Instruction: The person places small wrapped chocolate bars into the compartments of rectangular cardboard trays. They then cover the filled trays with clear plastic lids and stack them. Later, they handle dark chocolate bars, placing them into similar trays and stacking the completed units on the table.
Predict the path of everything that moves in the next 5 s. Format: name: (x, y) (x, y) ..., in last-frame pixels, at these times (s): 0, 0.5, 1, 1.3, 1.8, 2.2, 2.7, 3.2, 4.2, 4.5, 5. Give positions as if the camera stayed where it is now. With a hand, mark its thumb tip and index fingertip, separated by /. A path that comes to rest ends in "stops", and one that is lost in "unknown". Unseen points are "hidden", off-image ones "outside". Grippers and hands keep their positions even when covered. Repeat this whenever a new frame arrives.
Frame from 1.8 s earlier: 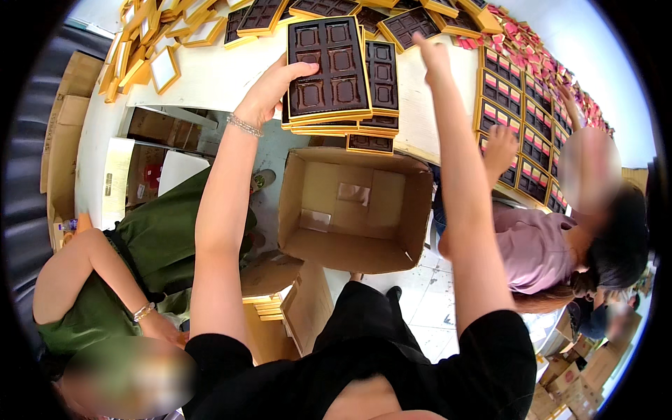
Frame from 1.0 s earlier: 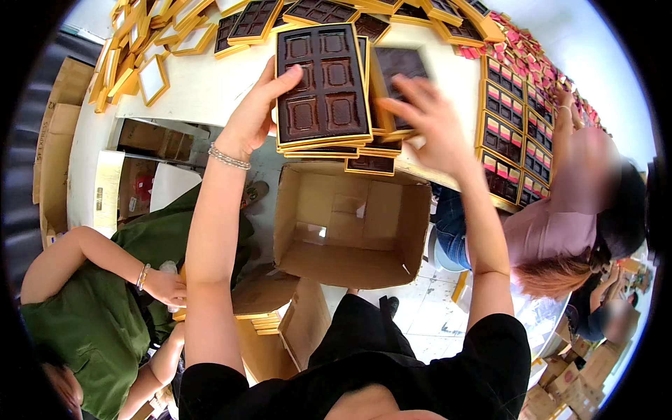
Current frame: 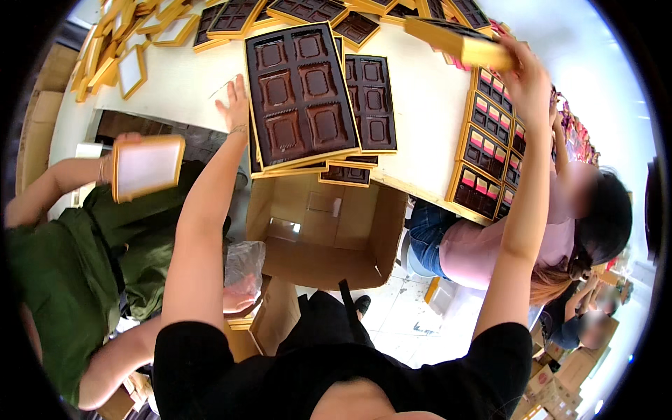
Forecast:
stack of gold-edged trays: (331, 142) (315, 136) (335, 159) (350, 172) (363, 239) (386, 318) (452, 391) (470, 407) (554, 341) (571, 302) (586, 243)
gold tray with brown insert: (300, 94) (276, 79) (298, 104) (307, 151) (323, 239) (338, 338) (434, 388) (463, 413) (554, 347) (570, 311) (585, 251)
gold tray with brown insert: (457, 42) (354, 83) (380, 111) (395, 141) (409, 221) (430, 319) (470, 396) outside (571, 334) (585, 290) (591, 258)
left hand: (226, 106)/(234, 82) (257, 64)/(286, 68) (292, 92)/(320, 99) (283, 117)/(314, 121) (294, 198)/(325, 196) (337, 289)/(360, 286) (458, 381)/(454, 377) (499, 397)/(489, 401) (566, 332)/(564, 333) (583, 289)/(579, 290) (598, 229)/(592, 233)
right hand: (491, 63)/(487, 40) (414, 106)/(403, 100) (402, 127)/(383, 123) (398, 155)/(377, 155) (416, 235)/(403, 224) (436, 331)/(429, 317) (467, 407)/(467, 398) (470, 419)/(472, 413) (560, 346)/(558, 341) (575, 305)/(573, 300) (582, 261)/(579, 254)

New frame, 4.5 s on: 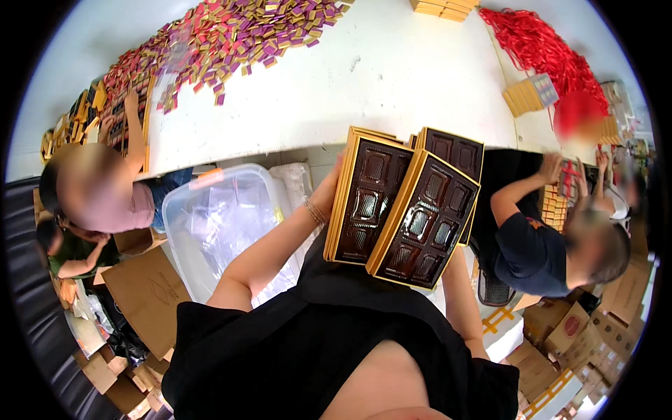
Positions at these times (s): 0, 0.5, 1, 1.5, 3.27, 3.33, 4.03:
stack of gold-edged trays: (399, 199) (392, 66) (403, 35) stops
gold tray with brown insert: (425, 220) (404, 80) (422, 63) (423, 71) (313, 68) stops
gold tray with brown insert: (455, 152) (453, 81) (465, 62) hidden hidden hidden hidden
left hand: (341, 152)/(373, 161) (384, 22)/(394, 40) (341, 13)/(333, 23) (408, 45)/(371, 48) (334, 123)/(329, 92) (344, 122)/(337, 86) (246, 134)/(229, 100)
right hand: (459, 202)/(443, 193) (416, 101)/(403, 95) (460, 60)/(480, 55) (443, 65)/(441, 63) (400, 123)/(408, 120) (399, 124)/(410, 121) (433, 84)/(434, 85)

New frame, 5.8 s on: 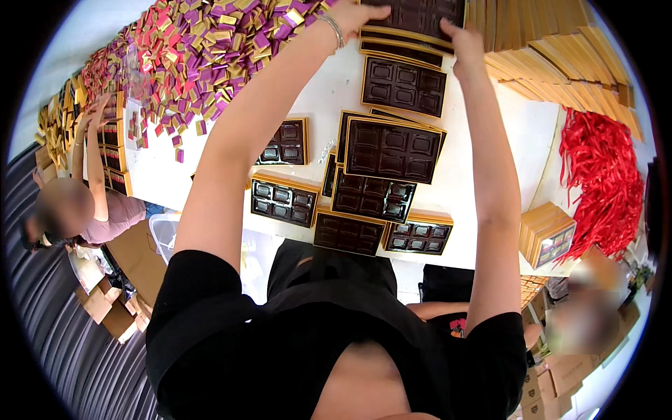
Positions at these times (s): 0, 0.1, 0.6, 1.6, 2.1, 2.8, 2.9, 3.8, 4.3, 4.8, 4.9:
gold tray with brown insert: hidden hidden (217, 178) (217, 178) (217, 178) (217, 178) (217, 178) (235, 163) (227, 169) stops
gold tray with brown insert: (412, 18) (418, 13) (413, 36) stops
gold tray with brown insert: hidden hidden (318, 73) (336, 74) stops
gold tray with brown insert: (392, 149) (392, 149) (392, 149) (455, 148) (463, 199) (457, 199) stops
gold tray with brown insert: (374, 196) (374, 196) (374, 196) (374, 196) (353, 188) (182, 166) (177, 169) (183, 179) stops
gold tray with brown insert: hidden hidden hidden hidden hidden (336, 150) (263, 208) (228, 210) stops
pile of small wrapped chocolates: (210, 58) (210, 58) (210, 58) (210, 58) (210, 58) (210, 58) (210, 58) (210, 58) (269, 26) (244, 36) (234, 44)
left hand: (390, 11)/(386, 10) outside (283, 75)/(281, 72) (419, 153)/(409, 110) (329, 206)/(337, 162) (196, 185)/(176, 156) (208, 184)/(195, 154) (219, 173)/(206, 152) (179, 71)/(178, 70) (184, 87)/(174, 79) (195, 95)/(182, 83)
right hand: (440, 18)/(444, 14) (450, 14)/(454, 10) (374, 183)/(376, 128) (501, 154)/(496, 137) (495, 198)/(502, 187) (366, 183)/(357, 133) (300, 230)/(274, 189) (255, 200)/(242, 172) (193, 79)/(188, 75) (194, 73)/(181, 63) (205, 57)/(196, 40)

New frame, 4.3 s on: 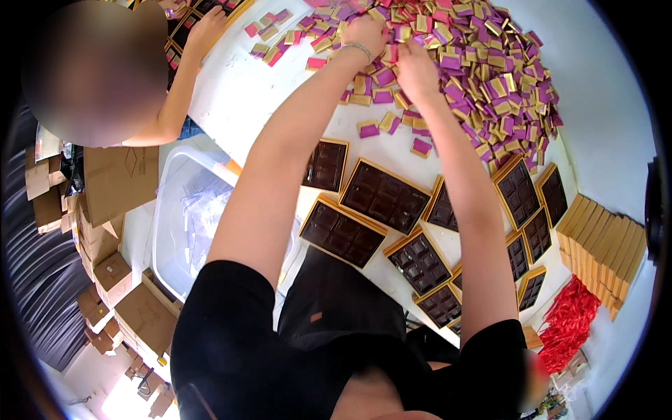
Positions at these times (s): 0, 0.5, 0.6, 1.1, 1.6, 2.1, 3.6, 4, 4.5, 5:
clear plastic lids: (336, 13) (336, 13) (336, 13) outside (301, 3) (298, 20) (298, 20) (298, 20) (298, 20) hidden
pile of small wrapped chocolates: (462, 79) (457, 71) (442, 66) (448, 65) (448, 65) (438, 66) (444, 76) (446, 77) (433, 42) (433, 42)
left hand: (384, 35)/(377, 30) (381, 57)/(376, 36) (383, 76)/(380, 50) (353, 14)/outside (275, 34)/(287, 15) (399, 128)/(425, 91) (504, 99)/(521, 87) (474, 95)/(488, 71) (293, 260)/(278, 230) (277, 349)/(266, 338)
right hand: (403, 64)/(401, 53) (428, 69)/(433, 48) (454, 72)/(469, 55) (464, 171)/(483, 149) (498, 208)/(519, 194) (566, 128)/(562, 127) (527, 89)/(526, 88) (523, 106)/(520, 104) (539, 157)/(550, 155) (263, 308)/(257, 302)

